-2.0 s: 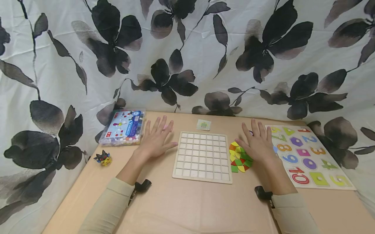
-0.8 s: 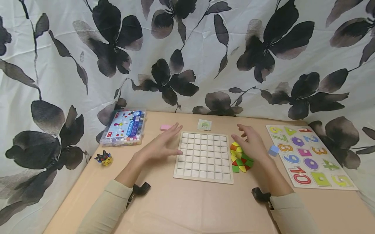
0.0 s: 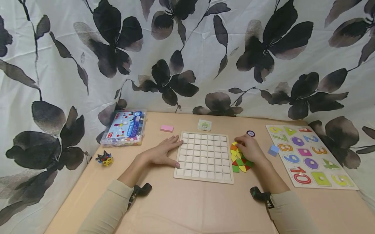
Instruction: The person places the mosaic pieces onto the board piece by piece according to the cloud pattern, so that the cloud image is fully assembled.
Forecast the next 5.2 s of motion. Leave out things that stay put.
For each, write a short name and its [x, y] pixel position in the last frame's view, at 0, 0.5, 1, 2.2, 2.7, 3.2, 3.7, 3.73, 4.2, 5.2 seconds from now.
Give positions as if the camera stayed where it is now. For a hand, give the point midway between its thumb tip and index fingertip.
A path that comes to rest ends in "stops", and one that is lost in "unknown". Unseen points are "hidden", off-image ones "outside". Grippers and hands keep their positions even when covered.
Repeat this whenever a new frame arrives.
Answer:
yellow mosaic tile: [235, 144] [236, 143] [230, 136] [199, 137] [198, 139] stops
right hand: [235, 142] [236, 143] [230, 135] [198, 136] [196, 137] [196, 140] [195, 141] [195, 141] [202, 133] [232, 139]

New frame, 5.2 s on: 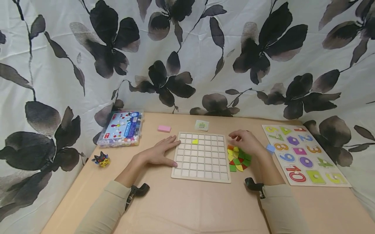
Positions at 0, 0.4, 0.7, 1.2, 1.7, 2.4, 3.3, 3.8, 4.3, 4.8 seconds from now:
orange mosaic tile: [231, 148] [231, 148] [231, 147] [230, 147] [230, 147] [226, 138] [207, 131] [205, 135] [203, 141] [202, 142]
right hand: [229, 139] [229, 146] [229, 146] [229, 147] [229, 148] [226, 137] [208, 132] [205, 136] [203, 141] [203, 142]

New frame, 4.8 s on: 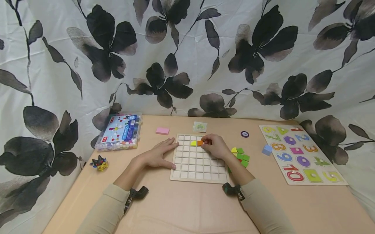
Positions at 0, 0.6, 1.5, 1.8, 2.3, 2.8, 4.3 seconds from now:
yellow mosaic tile: hidden hidden [234, 151] [234, 151] [233, 150] [234, 149] [208, 140]
right hand: [201, 144] [200, 144] [217, 137] [228, 143] [232, 150] [232, 150] [207, 140]

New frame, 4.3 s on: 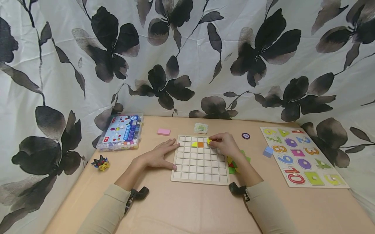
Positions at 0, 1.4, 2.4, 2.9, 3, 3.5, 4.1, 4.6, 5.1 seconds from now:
yellow mosaic tile: [229, 155] [229, 155] [229, 155] [229, 155] [229, 155] [229, 155] [229, 155] [225, 147] [215, 143]
right hand: [208, 141] [206, 143] [224, 140] [228, 151] [228, 153] [228, 156] [227, 156] [223, 145] [215, 143]

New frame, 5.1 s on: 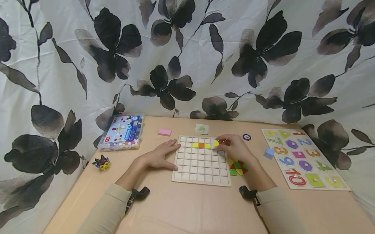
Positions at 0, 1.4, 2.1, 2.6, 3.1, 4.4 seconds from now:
yellow mosaic tile: [216, 144] [188, 150] stops
right hand: [216, 144] [187, 152] [188, 149] [201, 142] [218, 140] [239, 153]

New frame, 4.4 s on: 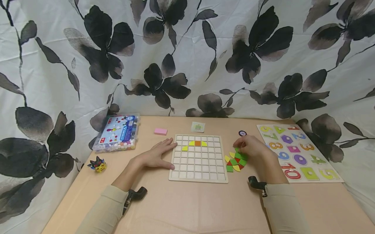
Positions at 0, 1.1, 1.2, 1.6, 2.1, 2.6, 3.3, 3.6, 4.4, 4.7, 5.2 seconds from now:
green mosaic tile: [237, 150] [237, 145] [234, 142] [223, 138] [210, 137] [201, 139] [193, 147] stops
right hand: [236, 149] [236, 143] [234, 140] [223, 138] [210, 138] [201, 140] [192, 148] [191, 149] [191, 145] [196, 140] [212, 136]

